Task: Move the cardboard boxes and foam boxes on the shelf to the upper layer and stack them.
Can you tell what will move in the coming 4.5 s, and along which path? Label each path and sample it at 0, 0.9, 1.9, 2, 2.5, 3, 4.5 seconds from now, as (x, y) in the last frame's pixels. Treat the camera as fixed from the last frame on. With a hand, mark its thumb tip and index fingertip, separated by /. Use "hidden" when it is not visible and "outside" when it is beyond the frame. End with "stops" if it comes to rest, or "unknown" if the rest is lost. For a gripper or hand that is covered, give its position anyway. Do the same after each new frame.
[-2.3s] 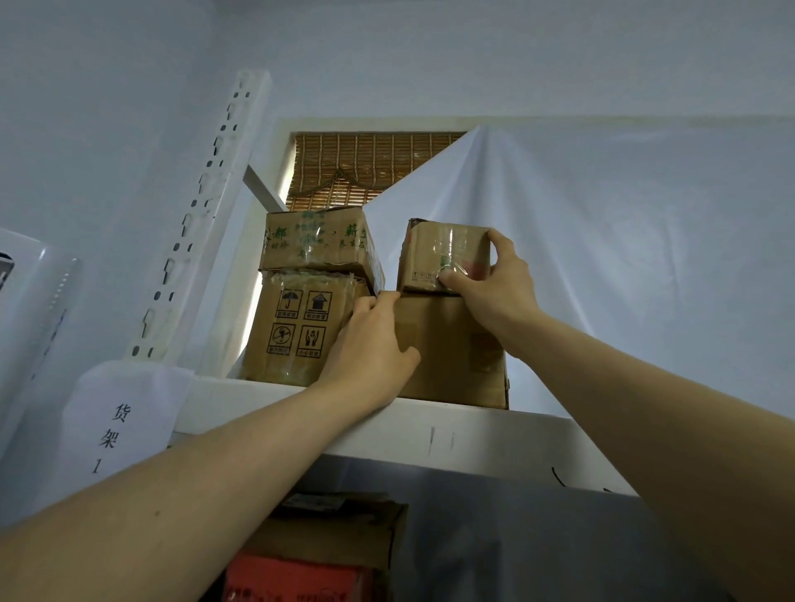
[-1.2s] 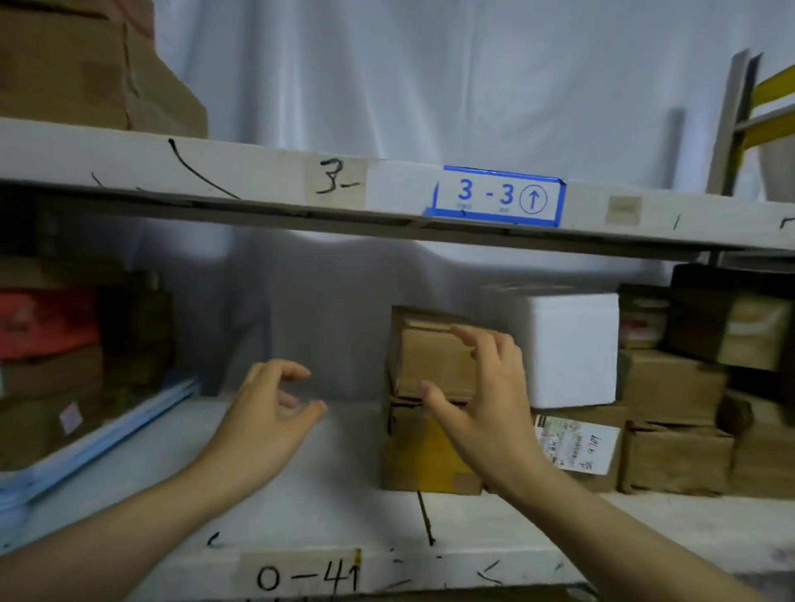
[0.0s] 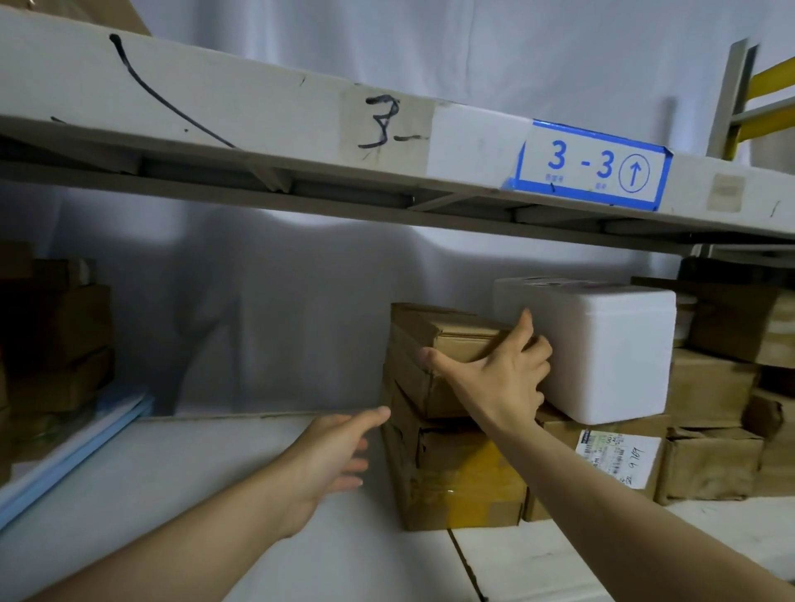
plain brown cardboard box with clear tape: (445, 357) (338, 359) (283, 403) (279, 403) (280, 400) (293, 415) outside
cardboard box with yellow tape: (456, 472) (456, 472) (426, 443) (423, 444) (412, 443) (422, 437) outside
left hand: (389, 410)/(372, 417) (335, 343)/(333, 367) (262, 382)/(268, 404) (260, 381)/(266, 404) (255, 376)/(264, 400) (264, 389)/(280, 418) unknown
right hand: (420, 350)/(524, 307) (394, 414)/(478, 317) (399, 441)/(479, 385) (389, 431)/(483, 379) (383, 438)/(462, 379) (391, 434)/(502, 390) outside/(456, 423)

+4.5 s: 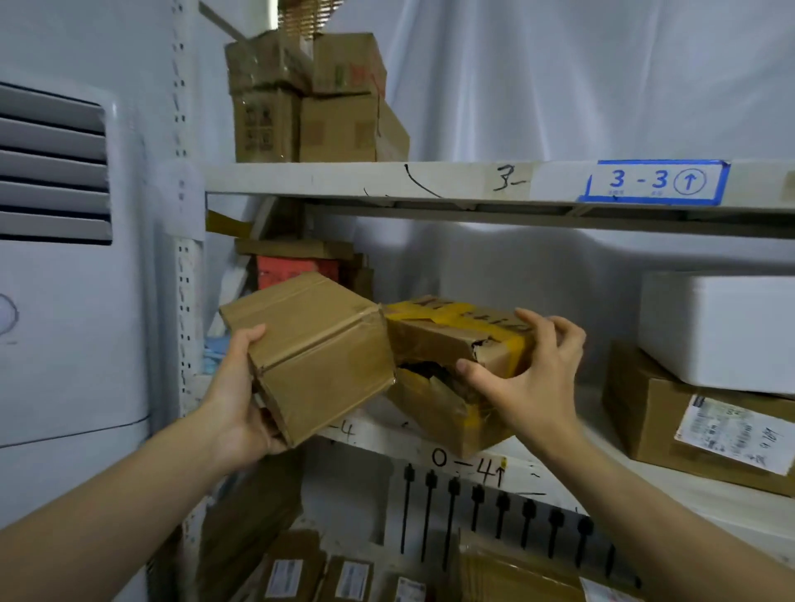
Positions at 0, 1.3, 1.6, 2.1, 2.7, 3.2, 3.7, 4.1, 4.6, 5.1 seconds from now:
plain brown cardboard box with clear tape: (311, 355) (301, 75) (329, 78) (326, 82) (342, 27) outside (462, 15) (440, 34) (412, 53) (412, 53)
cardboard box with yellow tape: (457, 370) (513, 60) (515, 79) (457, 116) (437, 130) (437, 130) (437, 130) (437, 130) (421, 135) (421, 137)
left hand: (273, 324)/(293, 356) (235, 6)/(295, 97) (278, 24)/(318, 97) (275, 40)/(320, 97) outside/(332, 33) outside (417, 25)/(408, 9) (397, 72)/(397, 64) (373, 101)/(359, 77) (376, 109)/(366, 80)
right hand: (458, 363)/(515, 306) outside (487, 5)/outside (419, 56)/(488, 59) (387, 35)/outside outside (490, 23)/(509, 25) (467, 47)/(495, 41) (416, 100)/(458, 74) (422, 105)/(452, 89)

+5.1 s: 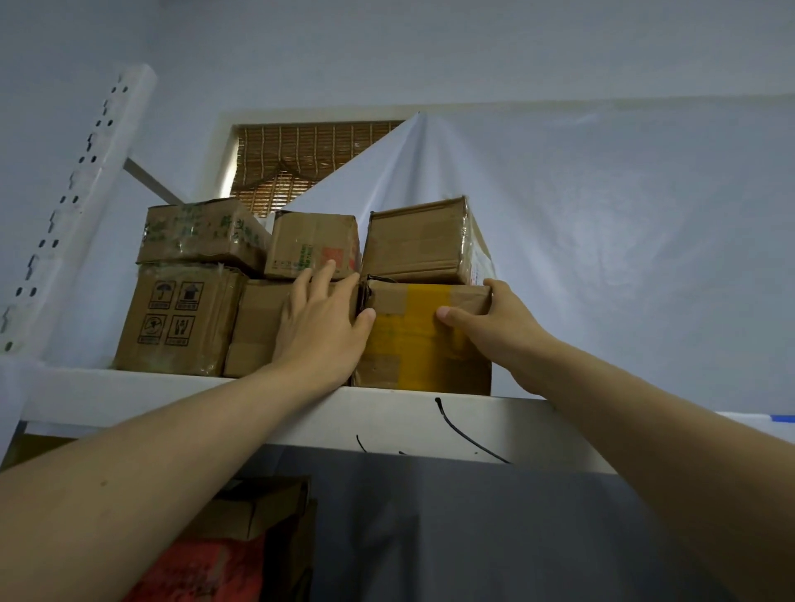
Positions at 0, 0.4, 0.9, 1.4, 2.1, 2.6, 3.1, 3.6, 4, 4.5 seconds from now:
left hand: (371, 303)/(354, 265) (401, 267)/(373, 246) (408, 250)/(368, 240) (407, 264)/(363, 243) (483, 320)/(458, 295) outside outside outside outside outside
right hand: (439, 303)/(469, 285) (447, 261)/(492, 243) (468, 264)/(474, 256) (476, 267)/(459, 269) (587, 301)/(574, 276) outside outside outside outside outside

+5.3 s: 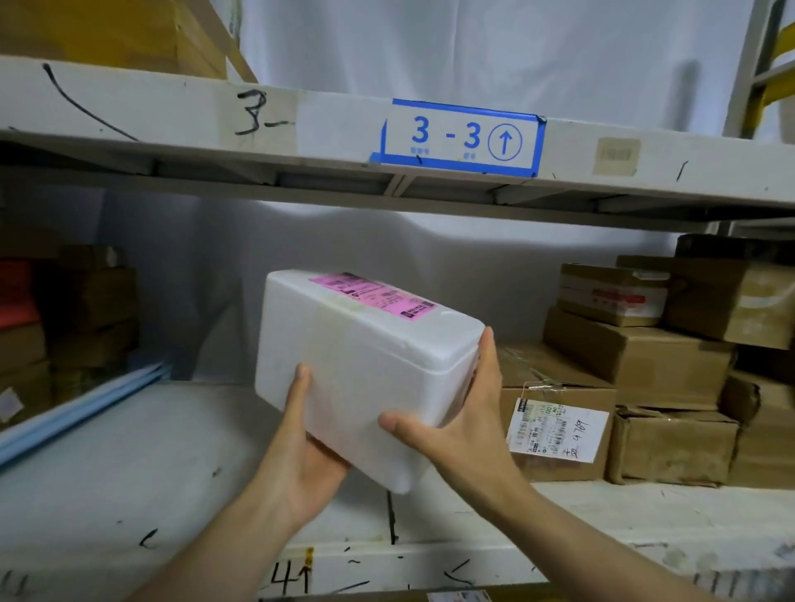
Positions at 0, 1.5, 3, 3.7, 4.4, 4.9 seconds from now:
white foam box: (366, 372) (139, 55) (276, 43) (265, 39) stops
large cardboard box with handwritten shipping label: (553, 416) (553, 416) (553, 416) (553, 416) (527, 408) (509, 410)
left hand: (312, 364)/(354, 371) outside/(73, 72) (184, 21)/outside (330, 122)/(308, 96) (472, 383)/(448, 395) (454, 360)/(472, 402)

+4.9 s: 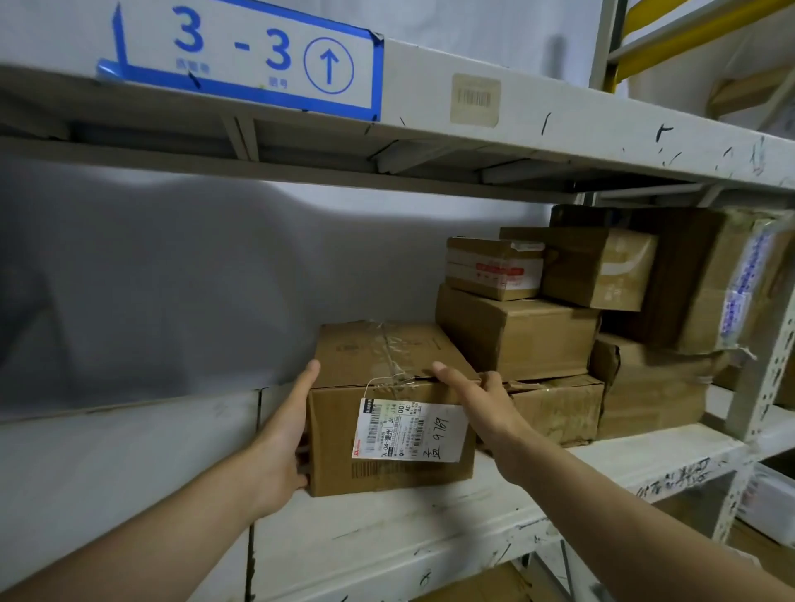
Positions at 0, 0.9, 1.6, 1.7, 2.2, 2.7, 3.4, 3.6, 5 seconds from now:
large cardboard box with handwritten shipping label: (391, 407) (350, 433) hidden hidden hidden hidden outside outside outside
left hand: (323, 359)/(351, 404) (249, 389)/(273, 451) unknown
right hand: (436, 365)/(466, 376) (448, 392)/(439, 386) (208, 491)/(131, 412) (107, 522)/outside unknown

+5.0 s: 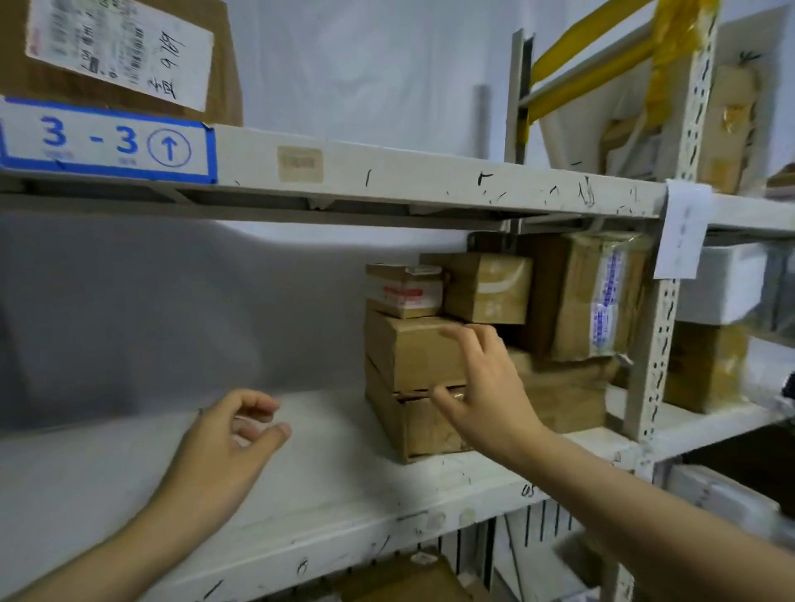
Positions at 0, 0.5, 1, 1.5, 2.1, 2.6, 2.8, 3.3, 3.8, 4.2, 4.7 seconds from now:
small cardboard box with red and white tape: (404, 289) (404, 289) (404, 289) (399, 289) (376, 295) (319, 351) (256, 374) outside hidden outside outside
long cardboard box with white swoosh and shipping label: (484, 287) (484, 287) (466, 281) (459, 285) (470, 280) (445, 311) (389, 317) outside hidden outside outside
left hand: (285, 429)/(279, 414) (357, 368)/(321, 376) (386, 254)/(379, 284) (402, 256)/(397, 271) (373, 272)/(383, 285) (301, 314)/(318, 332) (232, 335)/(255, 352) unknown
right hand: (426, 382)/(437, 323) (461, 333)/(529, 291) (448, 278)/(510, 247) (446, 271)/(516, 241) (463, 300)/(524, 230) (451, 353)/(491, 258) (404, 363)/(434, 262) outside unknown

